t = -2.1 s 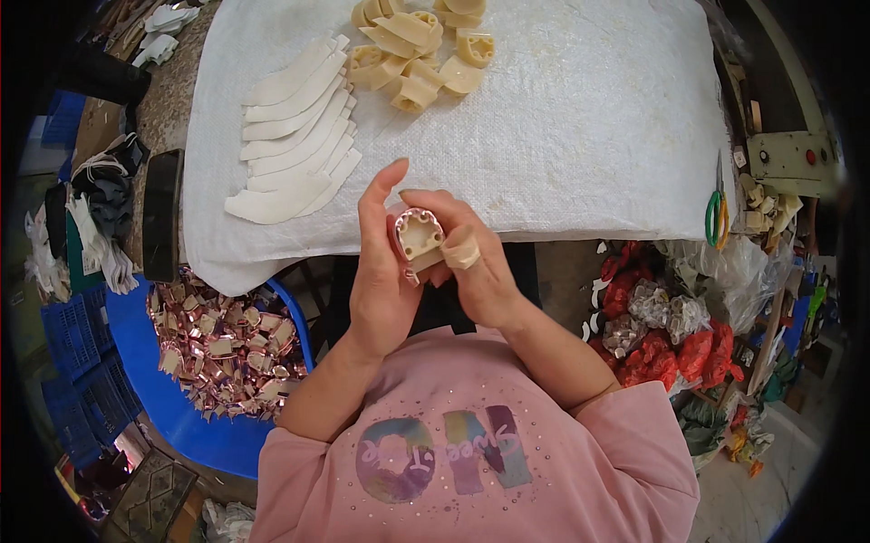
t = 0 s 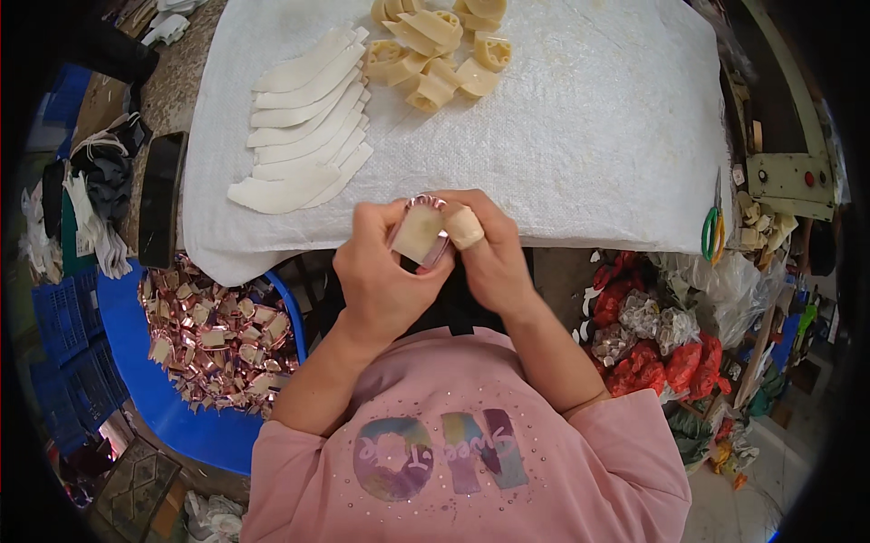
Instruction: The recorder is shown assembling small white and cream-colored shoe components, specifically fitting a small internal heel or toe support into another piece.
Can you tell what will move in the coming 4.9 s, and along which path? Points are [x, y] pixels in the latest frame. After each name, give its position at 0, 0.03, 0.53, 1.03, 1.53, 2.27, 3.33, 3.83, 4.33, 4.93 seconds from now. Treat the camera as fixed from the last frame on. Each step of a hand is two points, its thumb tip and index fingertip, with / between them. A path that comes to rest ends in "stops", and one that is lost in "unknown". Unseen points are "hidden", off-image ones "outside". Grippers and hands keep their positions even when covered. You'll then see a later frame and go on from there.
heel block covered in pink foil: [420, 232] [417, 230] [418, 240] [185, 292] hidden hidden hidden hidden hidden hidden
curved white strip with metallic pink face: [281, 195] [281, 195] [281, 195] [281, 195] [256, 187] [336, 126] [272, 186] [276, 161] [281, 181] [355, 73]
left hand: [450, 238]/[405, 210] [450, 239]/[402, 208] [427, 258]/[412, 245] [185, 304]/[170, 293] [199, 274]/[182, 252] [286, 225]/[292, 185] [262, 196]/[258, 182] [263, 187]/[260, 174] [285, 205]/[293, 185] [273, 205]/[272, 199]
right hand: [445, 217]/[426, 201] [445, 216]/[424, 197] [421, 249]/[434, 225] [359, 190]/[337, 168] [280, 205]/[281, 192] [385, 131]/[379, 121] [306, 197]/[295, 184] [329, 177]/[307, 158] [320, 182]/[300, 163] [392, 90]/[407, 62]

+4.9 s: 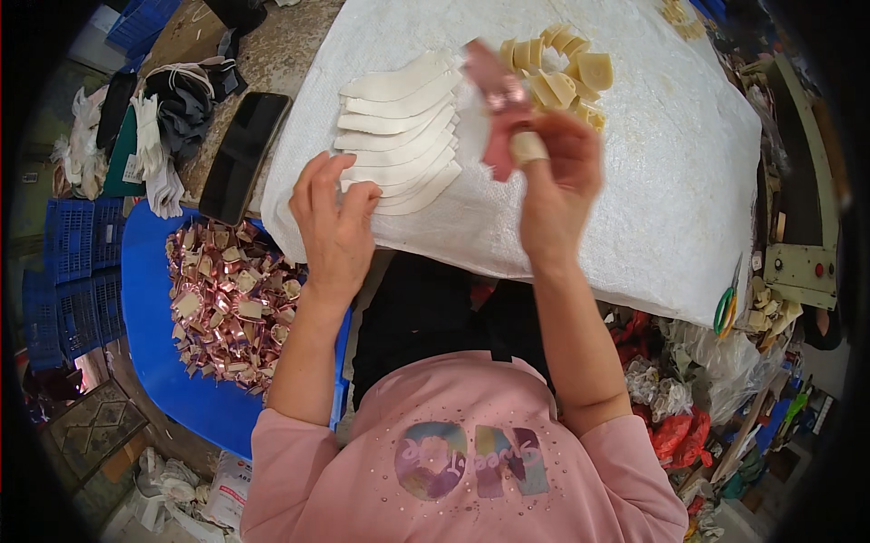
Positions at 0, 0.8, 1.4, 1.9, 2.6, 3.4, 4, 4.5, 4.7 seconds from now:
curved white strip with metallic pink face: [499, 109] [457, 199] [464, 191] [540, 182] [482, 187] [476, 240] [486, 230] [497, 244] [498, 249]
cream plastic heel block: hidden hidden hidden hidden [591, 213] [524, 272] [521, 247] stops
left hand: [364, 198]/[369, 192] [456, 192]/[482, 177] [457, 180]/[484, 168] [520, 178]/[531, 142] [471, 175]/[498, 167] [481, 238]/[516, 231] [470, 233]/[482, 211] [497, 256]/[500, 232] [492, 253]/[502, 232]
right hand: [523, 134]/[541, 115] [539, 210]/[554, 180] [557, 195]/[570, 170] [538, 200]/[543, 173] [602, 234]/[604, 200] [525, 272]/[552, 257] [531, 259]/[541, 245] [527, 270]/[523, 256] [531, 267]/[527, 252]

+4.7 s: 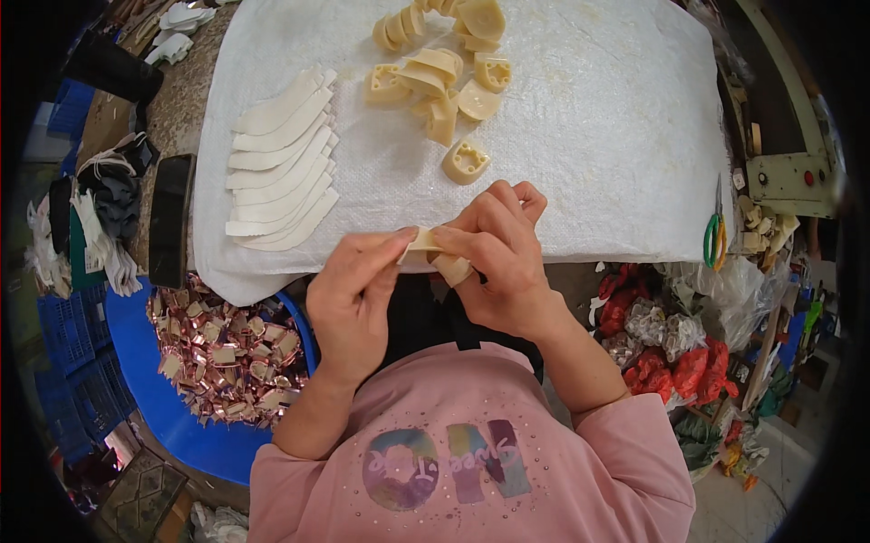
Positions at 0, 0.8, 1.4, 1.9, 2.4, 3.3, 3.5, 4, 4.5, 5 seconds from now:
curved white strip with metallic pink face: [408, 248] [401, 284] [457, 256] [439, 241] [438, 248] [434, 259] [457, 256] [429, 290] [436, 284] [420, 252]
cream plastic heel block: [426, 242] [417, 249] [449, 279] [444, 255] [443, 273] [449, 256] [440, 258] [439, 269] [450, 293] [424, 270]
left hand: [399, 255]/[405, 230] [413, 267]/[412, 260] [431, 290]/[432, 287] [427, 267]/[429, 268] [442, 279]/[429, 288] [445, 265]/[431, 253] [439, 267]/[426, 256] [423, 270]/[437, 211] [406, 286]/[430, 205] [395, 253]/[401, 206]
right hand: [456, 256]/[438, 245] [433, 270]/[432, 244] [499, 258]/[472, 247] [464, 271]/[445, 251] [452, 273]/[434, 227] [454, 248]/[458, 241] [472, 264]/[464, 243] [446, 288]/[438, 233] [438, 239]/[420, 245] [443, 267]/[407, 246]

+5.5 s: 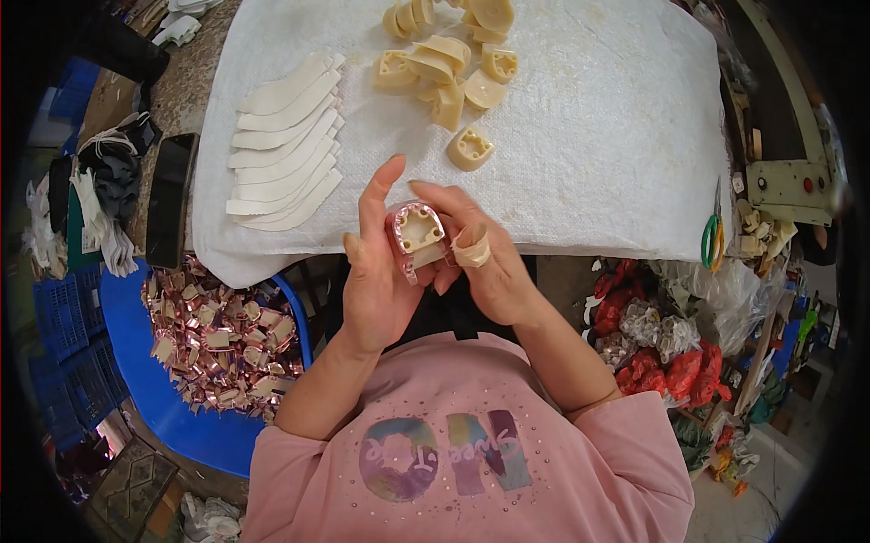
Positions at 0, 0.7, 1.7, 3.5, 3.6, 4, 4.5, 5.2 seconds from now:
curved white strip with metallic pink face: [401, 227] [431, 276] [442, 218] hidden hidden hidden hidden hidden
cream plastic heel block: [419, 235] [445, 256] [433, 249] hidden hidden hidden hidden hidden
fanned stack of white curved strips: [287, 143] [287, 143] [287, 143] [293, 150] [298, 146] [280, 156] [286, 170] [285, 171]
left hand: [336, 221]/[397, 160] [434, 269]/[437, 218] [456, 249]/[416, 228] [200, 254]/[181, 231] [226, 226]/[211, 198] [331, 186]/[327, 151] [347, 215]/[339, 172] [346, 217]/[340, 173]
right hand: [453, 227]/[411, 192] [458, 215]/[451, 231] [467, 226]/[429, 211] [351, 71]/[324, 58] [355, 73]/[329, 63] [355, 113]/[353, 108] [370, 140]/[369, 135] [368, 139]/[366, 134]

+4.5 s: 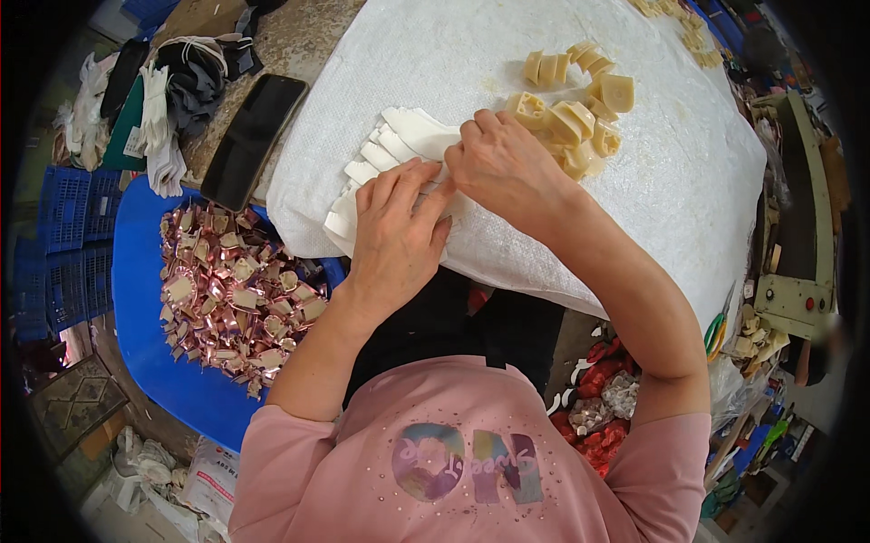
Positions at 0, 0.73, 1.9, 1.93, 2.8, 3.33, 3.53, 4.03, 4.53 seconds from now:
right hand: [481, 165]/[482, 160] [481, 163]/[482, 158] [480, 172]/[480, 169] [480, 173]/[480, 169] [493, 166]/[491, 160] [481, 174]/[480, 169] [483, 168]/[483, 161] [489, 162]/[487, 156] [479, 148]/[475, 137]

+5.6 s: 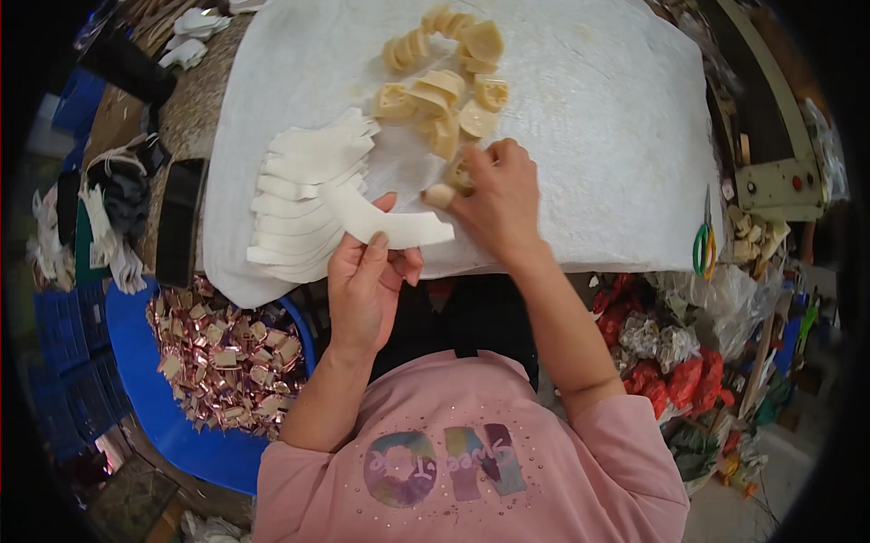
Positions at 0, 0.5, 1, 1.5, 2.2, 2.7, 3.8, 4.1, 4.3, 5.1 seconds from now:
cream plastic heel block: [461, 176] [496, 195] [492, 192] [489, 257] [448, 281] [442, 266] [444, 264] [437, 281] [440, 289] [460, 290]
curved white strip with metallic pink face: [387, 227] [388, 231] [389, 239] [391, 237] [389, 255] [389, 255] [431, 265] [428, 282] [436, 280] [471, 270]
left hand: [385, 234]/[394, 198] [365, 232]/[396, 211] [369, 239]/[396, 216] [371, 242]/[399, 215] [392, 275]/[425, 244] [401, 276]/[421, 244] [422, 271]/[427, 247] [444, 277]/[433, 273] [449, 281]/[440, 278] [437, 303]/[451, 296]
right hand: [455, 188]/[470, 158] [515, 211]/[521, 181] [500, 219]/[498, 176] [485, 279]/[496, 237] [446, 273]/[465, 264] [441, 259]/[457, 250] [445, 274]/[454, 264] [443, 290]/[444, 284] [441, 291]/[445, 283] [510, 275]/[483, 262]

